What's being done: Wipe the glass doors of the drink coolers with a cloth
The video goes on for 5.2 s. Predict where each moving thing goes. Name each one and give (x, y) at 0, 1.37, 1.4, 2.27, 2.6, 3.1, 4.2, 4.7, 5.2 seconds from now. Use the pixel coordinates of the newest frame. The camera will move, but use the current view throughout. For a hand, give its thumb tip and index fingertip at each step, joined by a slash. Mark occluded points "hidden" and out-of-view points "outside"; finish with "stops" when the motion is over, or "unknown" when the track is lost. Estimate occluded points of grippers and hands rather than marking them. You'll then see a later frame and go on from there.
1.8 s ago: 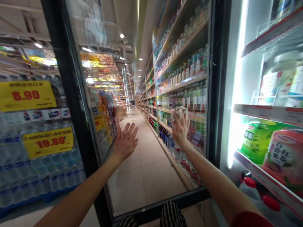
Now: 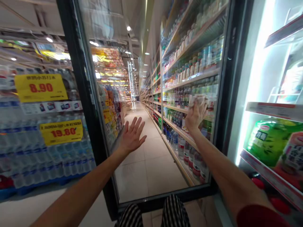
crumpled white cloth: (198, 102) (209, 99) (210, 99) (214, 101) (210, 105) (215, 103) (172, 116) (174, 119) (192, 118)
right hand: (189, 111)/(193, 102) (199, 105)/(202, 96) (199, 105)/(202, 95) (199, 110)/(203, 100) (199, 113)/(201, 104) (200, 110)/(204, 101) (177, 121)/(174, 113) (177, 127)/(174, 119) (186, 128)/(186, 120)

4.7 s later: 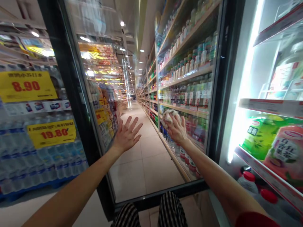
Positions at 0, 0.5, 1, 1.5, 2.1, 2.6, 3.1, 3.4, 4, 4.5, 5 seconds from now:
crumpled white cloth: (169, 117) (186, 116) (190, 107) (147, 123) (145, 137) (138, 141) (120, 120) (129, 158) (139, 149) (143, 139) (141, 121)
left hand: (140, 135)/(143, 124) (140, 135)/(142, 124) (139, 135)/(142, 124) (154, 132)/(155, 121) (144, 141)/(152, 138) (136, 144)/(145, 141) (123, 133)/(128, 126) (127, 162)/(135, 160) (138, 156)/(146, 153) (141, 150)/(149, 146) (144, 137)/(151, 130)
right hand: (172, 125)/(169, 117) (181, 126)/(181, 117) (177, 118)/(179, 109) (158, 132)/(153, 125) (166, 125)/(165, 115) (166, 126)/(165, 115) (166, 126)/(165, 116) (166, 126)/(165, 116) (165, 129)/(165, 119) (168, 146)/(167, 136) (164, 147)/(163, 138)

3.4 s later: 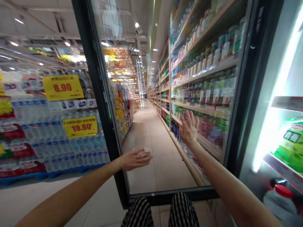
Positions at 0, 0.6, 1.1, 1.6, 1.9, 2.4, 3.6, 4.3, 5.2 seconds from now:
crumpled white cloth: (143, 154) (153, 147) (156, 137) (155, 120) (160, 141) (135, 119) (152, 131) (201, 132) (224, 138)
left hand: (141, 158)/(149, 157) (151, 154)/(160, 152) (154, 149)/(163, 145) (158, 136)/(165, 129) (159, 148)/(167, 144) (141, 134)/(145, 126) (140, 147)/(132, 133) (153, 144)/(151, 133) (158, 143)/(157, 132)
right hand: (180, 126)/(180, 116) (179, 129)/(179, 119) (182, 146)/(182, 136) (178, 148)/(177, 138) (177, 150)/(175, 140) (178, 150)/(176, 140) (153, 141)/(150, 134) (188, 141)/(192, 132) (215, 141)/(220, 134)

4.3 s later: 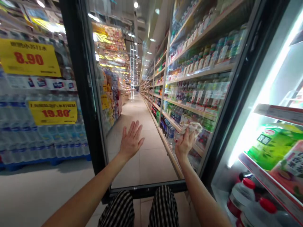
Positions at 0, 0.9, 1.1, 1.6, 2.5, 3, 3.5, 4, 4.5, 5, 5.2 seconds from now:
crumpled white cloth: (192, 129) (211, 136) (170, 136) (184, 127) (178, 115) (172, 112) (149, 112) (129, 110) (108, 88) (110, 47) (107, 70)
left hand: (143, 137)/(142, 125) (149, 137)/(149, 125) unknown
right hand: (179, 137)/(183, 128) (203, 139)/(208, 132) (175, 143)/(174, 134) (183, 136)/(184, 127) (174, 126)/(174, 116) (172, 122)/(170, 112) (156, 122)/(151, 113) (138, 116)/(129, 107) (108, 103)/(98, 94) (105, 71)/(98, 59) (112, 82)/(101, 71)

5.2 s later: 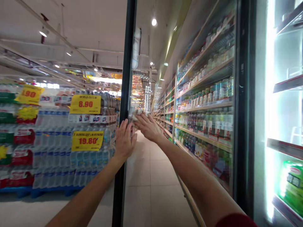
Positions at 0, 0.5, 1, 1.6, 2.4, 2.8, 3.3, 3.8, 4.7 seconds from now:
crumpled white cloth: (139, 118) (172, 122) (218, 120) (227, 161) (181, 154) (166, 154) (150, 169) (147, 179) (168, 166)
left hand: (136, 135)/(133, 122) (159, 133)/(158, 122) (168, 135)/(169, 124) (181, 161)/(183, 150) (153, 183)/(154, 169) (144, 184)/(144, 169) (138, 191)/(138, 175) (139, 187)/(137, 171) (149, 177)/(150, 162)
right hand: (141, 124)/(136, 119) (176, 127)/(172, 120) (210, 128)/(210, 120) (219, 167)/(225, 158) (177, 172)/(173, 161) (164, 172)/(159, 163) (150, 183)/(145, 175) (148, 189)/(141, 182) (167, 177)/(166, 166)

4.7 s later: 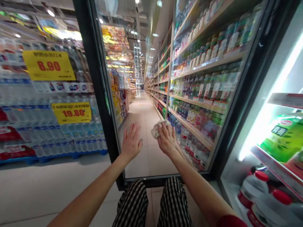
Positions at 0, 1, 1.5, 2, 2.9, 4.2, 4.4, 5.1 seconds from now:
crumpled white cloth: (160, 129) (186, 123) (199, 121) (201, 123) (183, 123) (155, 124) (142, 107) (152, 129)
left hand: (141, 139)/(141, 126) (165, 136)/(168, 124) (167, 137)/(172, 127) (173, 134)/(178, 125) (164, 137)/(168, 127) (157, 130)/(162, 123) (148, 117)/(150, 108) (149, 131)/(156, 127)
right hand: (160, 138)/(158, 129) (182, 133)/(187, 124) (192, 132)/(199, 123) (194, 132)/(200, 123) (183, 129)/(186, 120) (171, 134)/(170, 124) (176, 130)/(176, 120) (175, 129)/(173, 120)

